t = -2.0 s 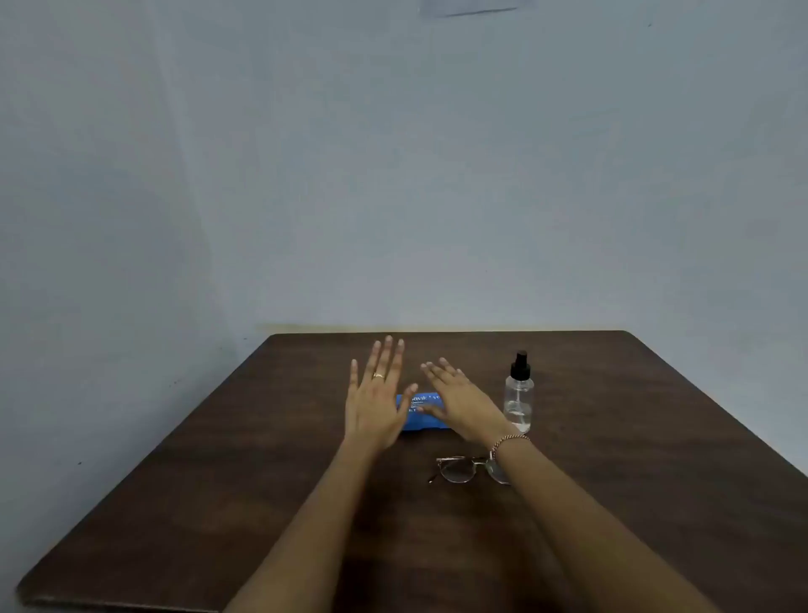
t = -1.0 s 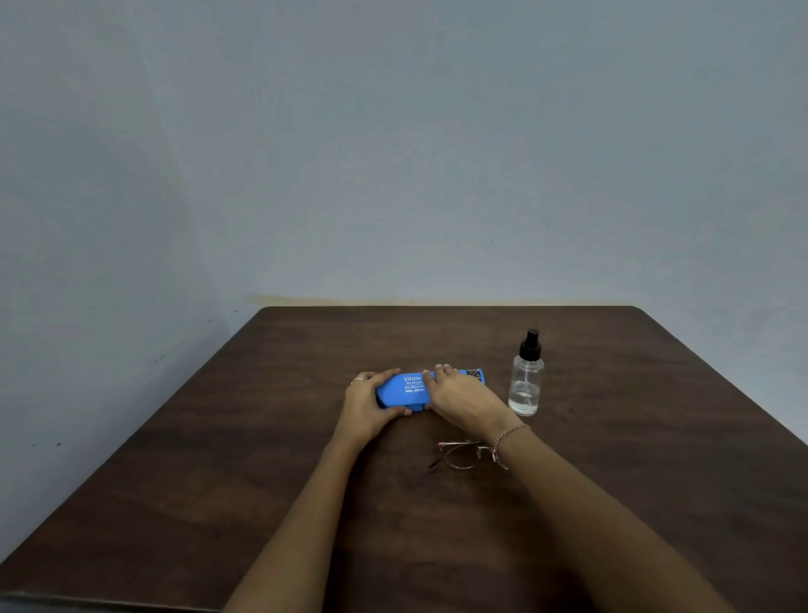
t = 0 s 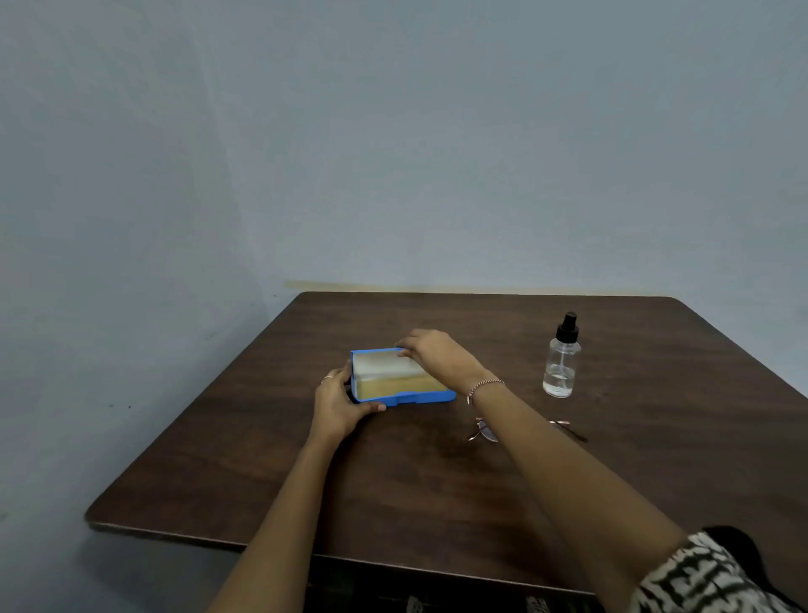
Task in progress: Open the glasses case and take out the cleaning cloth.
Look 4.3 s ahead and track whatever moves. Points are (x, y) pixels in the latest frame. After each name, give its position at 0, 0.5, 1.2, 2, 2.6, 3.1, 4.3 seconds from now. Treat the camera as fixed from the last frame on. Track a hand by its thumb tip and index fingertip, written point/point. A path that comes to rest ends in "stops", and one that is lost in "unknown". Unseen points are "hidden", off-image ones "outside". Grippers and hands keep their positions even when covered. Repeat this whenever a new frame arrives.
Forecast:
yellow cleaning cloth: (401, 386) (401, 386) (401, 386) (404, 377) (404, 377) (413, 374) (413, 402)
left hand: (386, 409)/(357, 362) (381, 404)/(351, 364) (380, 400)/(356, 368) (362, 374)/(373, 375) (358, 376)/(370, 374) (340, 408)/(360, 394) (394, 387)/(395, 372)
right hand: (400, 349)/(397, 340) (393, 334)/(396, 337) (407, 348)/(403, 337) (450, 364)/(437, 370) (455, 367)/(441, 374) (440, 357)/(436, 353) (410, 384)/(400, 362)

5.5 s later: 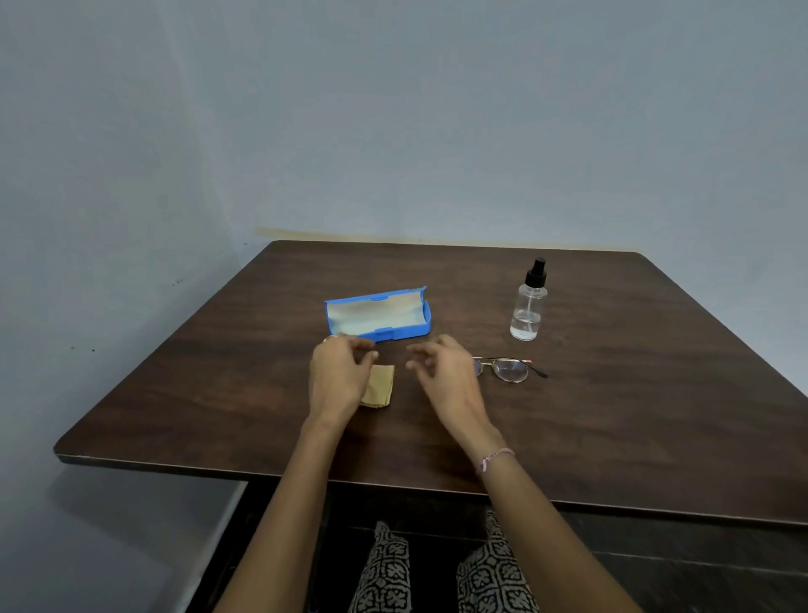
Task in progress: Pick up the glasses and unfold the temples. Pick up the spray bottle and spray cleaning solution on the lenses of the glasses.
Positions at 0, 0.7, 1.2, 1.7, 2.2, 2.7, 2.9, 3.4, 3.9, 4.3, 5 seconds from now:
metal-framed glasses: (490, 368) (490, 368) (492, 367) (494, 366) (489, 384) stops
clear spray bottle with black nozzle: (529, 301) (529, 301) (529, 301) (529, 301) (529, 301) (529, 301) (529, 301) (529, 301) (531, 301) (553, 296) (574, 291)
left hand: (373, 350)/(371, 342) (454, 359)/(463, 355) (457, 349)/(464, 349) (454, 354)/(462, 348) (441, 364)/(437, 359) (445, 370)/(440, 369) (448, 369)/(442, 368) (456, 311)/(445, 307) (524, 316)/(522, 301) (545, 313)/(540, 303) (440, 351)/(419, 351)
right hand: (412, 360)/(409, 345) (525, 362)/(518, 356) (531, 367)/(521, 362) (544, 359)/(539, 356) (532, 372)/(527, 361) (531, 381)/(529, 375) (529, 378)/(529, 377) (557, 319)/(560, 310) (534, 310)/(548, 266) (546, 301)/(582, 247) (575, 284)/(624, 246)

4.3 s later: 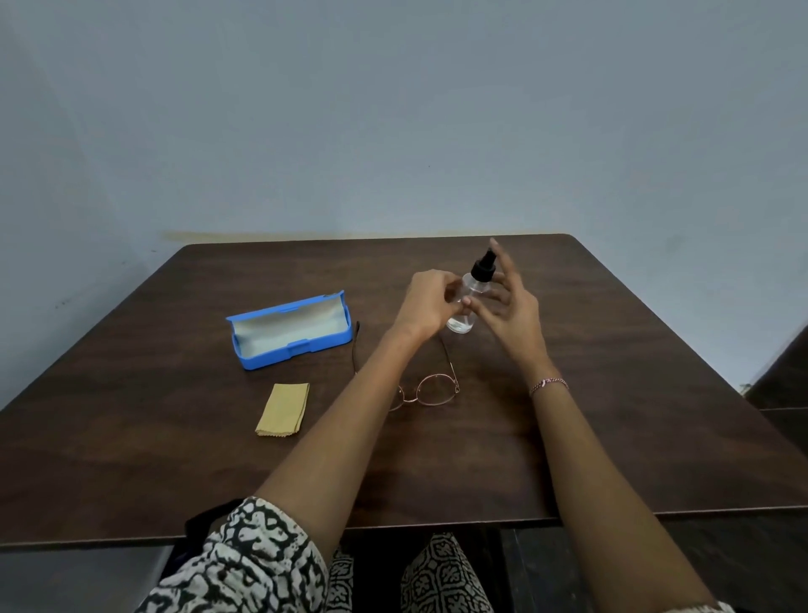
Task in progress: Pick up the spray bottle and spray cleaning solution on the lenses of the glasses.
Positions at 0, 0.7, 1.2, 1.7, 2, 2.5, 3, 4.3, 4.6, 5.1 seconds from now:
metal-framed glasses: (412, 393) (410, 391) (426, 389) (433, 319) (418, 297) (418, 287) (416, 283) (433, 264) (444, 276) (433, 269)
clear spray bottle with black nozzle: (472, 293) (491, 287) (501, 286) (528, 296) (470, 323) (462, 329) (475, 324) (493, 305) (509, 302) (503, 293)
left hand: (467, 311)/(463, 300) (358, 362)/(337, 364) (383, 373)/(382, 382) (400, 302)/(396, 303) (393, 289)/(393, 288) (393, 279)/(393, 278) (388, 276)/(388, 275) (399, 285)/(406, 288) (403, 288)/(407, 292) (397, 288)/(400, 290)
right hand: (465, 299)/(496, 240) (491, 280)/(538, 237) (502, 280)/(549, 239) (530, 272)/(542, 241) (443, 312)/(452, 256) (438, 320)/(437, 272) (454, 317)/(454, 269) (473, 294)/(485, 245) (493, 290)/(506, 245) (482, 283)/(516, 241)

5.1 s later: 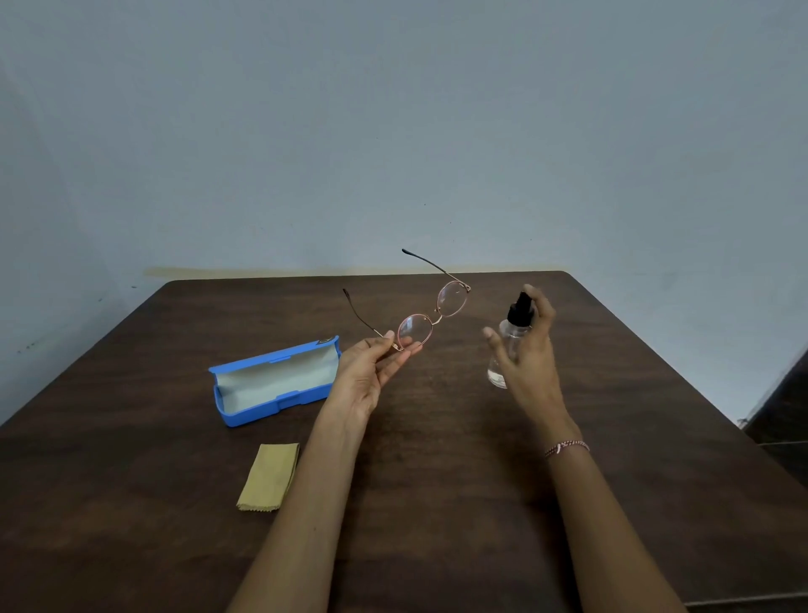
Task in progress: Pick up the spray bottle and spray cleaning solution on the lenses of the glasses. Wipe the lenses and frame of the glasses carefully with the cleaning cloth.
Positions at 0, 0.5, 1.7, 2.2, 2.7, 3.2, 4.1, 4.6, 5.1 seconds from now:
yellow cleaning cloth: (269, 476) (269, 476) (266, 479) (353, 407) (415, 322) (396, 346) (400, 328) (390, 328) (390, 326)
metal-framed glasses: (434, 315) (433, 307) (315, 288) (374, 307) (406, 340) (407, 349) (408, 329) (383, 314) (383, 313)
left hand: (396, 335)/(400, 337) (390, 324)/(389, 331) (260, 305)/(255, 310) (328, 311)/(323, 319) (372, 325)/(365, 330) (380, 333)/(375, 335) (388, 320)/(401, 315) (366, 317)/(375, 302) (376, 322)/(380, 303)
right hand: (488, 330)/(523, 287) (476, 346)/(511, 294) (254, 480)/(277, 446) (348, 395)/(342, 401) (410, 326)/(422, 318) (392, 352)/(392, 339) (411, 340)/(406, 324) (400, 335)/(397, 318) (402, 336)/(391, 316)

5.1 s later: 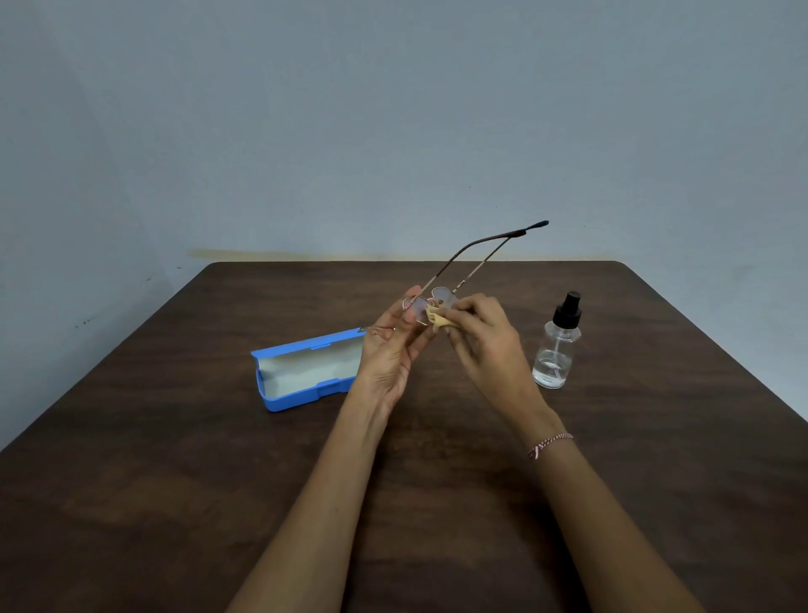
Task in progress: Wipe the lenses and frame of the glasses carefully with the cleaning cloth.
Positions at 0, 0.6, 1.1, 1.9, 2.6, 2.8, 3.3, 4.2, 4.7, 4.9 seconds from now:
yellow cleaning cloth: (438, 316) (432, 316) (437, 319) (431, 310) (425, 312) (440, 303) (428, 313) (430, 314) (422, 318) (420, 310)
left hand: (426, 312)/(428, 291) (430, 319)/(426, 292) (430, 319)/(428, 293) (435, 328)/(432, 292) (442, 343)/(443, 314) (444, 341)/(442, 298) (439, 336)/(434, 296) (422, 320)/(421, 287) (416, 327)/(417, 289) (430, 333)/(430, 296)
right hand: (449, 327)/(439, 306) (438, 328)/(430, 307) (442, 327)/(435, 307) (448, 323)/(433, 302) (450, 329)/(417, 304) (456, 324)/(442, 287) (445, 329)/(431, 293) (443, 327)/(433, 302) (439, 329)/(423, 307) (438, 325)/(423, 292)

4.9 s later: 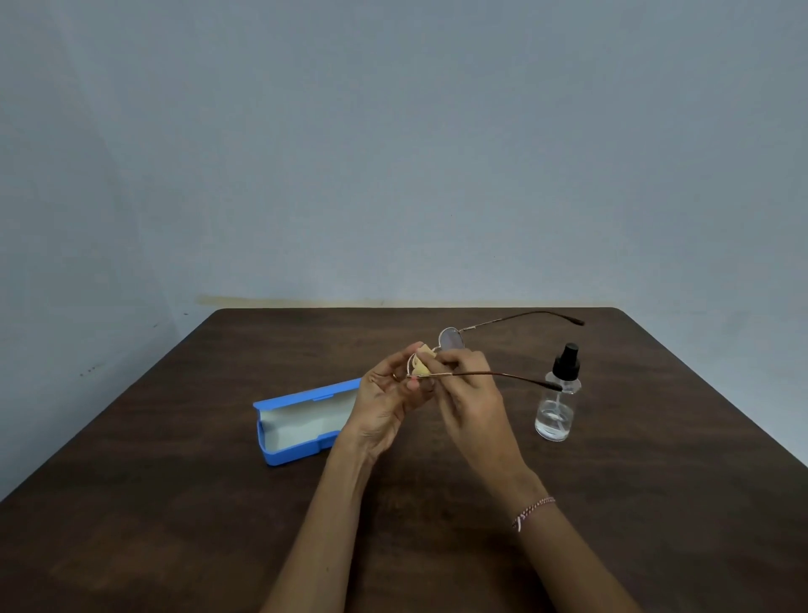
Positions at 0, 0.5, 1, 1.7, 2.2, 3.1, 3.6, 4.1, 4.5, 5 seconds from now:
yellow cleaning cloth: (422, 363) (420, 363) (408, 373) (429, 367) (442, 356) (462, 351) (454, 356) stops
metal-framed glasses: (437, 351) (426, 345) (412, 341) (439, 351) (448, 359) (452, 361) (446, 362) (444, 358) (450, 364) (447, 365)
left hand: (431, 387)/(431, 348) (425, 381)/(419, 339) (404, 367)/(402, 336) (434, 381)/(435, 344) (447, 398)/(446, 355) (446, 391)/(445, 350) (442, 390)/(443, 350) (429, 384)/(433, 345) (428, 386)/(434, 349) (431, 389)/(437, 350)
right hand: (439, 377)/(424, 345) (435, 385)/(417, 352) (429, 389)/(407, 362) (444, 378)/(430, 347) (465, 370)/(433, 348) (484, 359)/(456, 341) (477, 362)/(449, 346) (486, 364)/(458, 339) (488, 361)/(459, 341) (480, 361)/(452, 344)

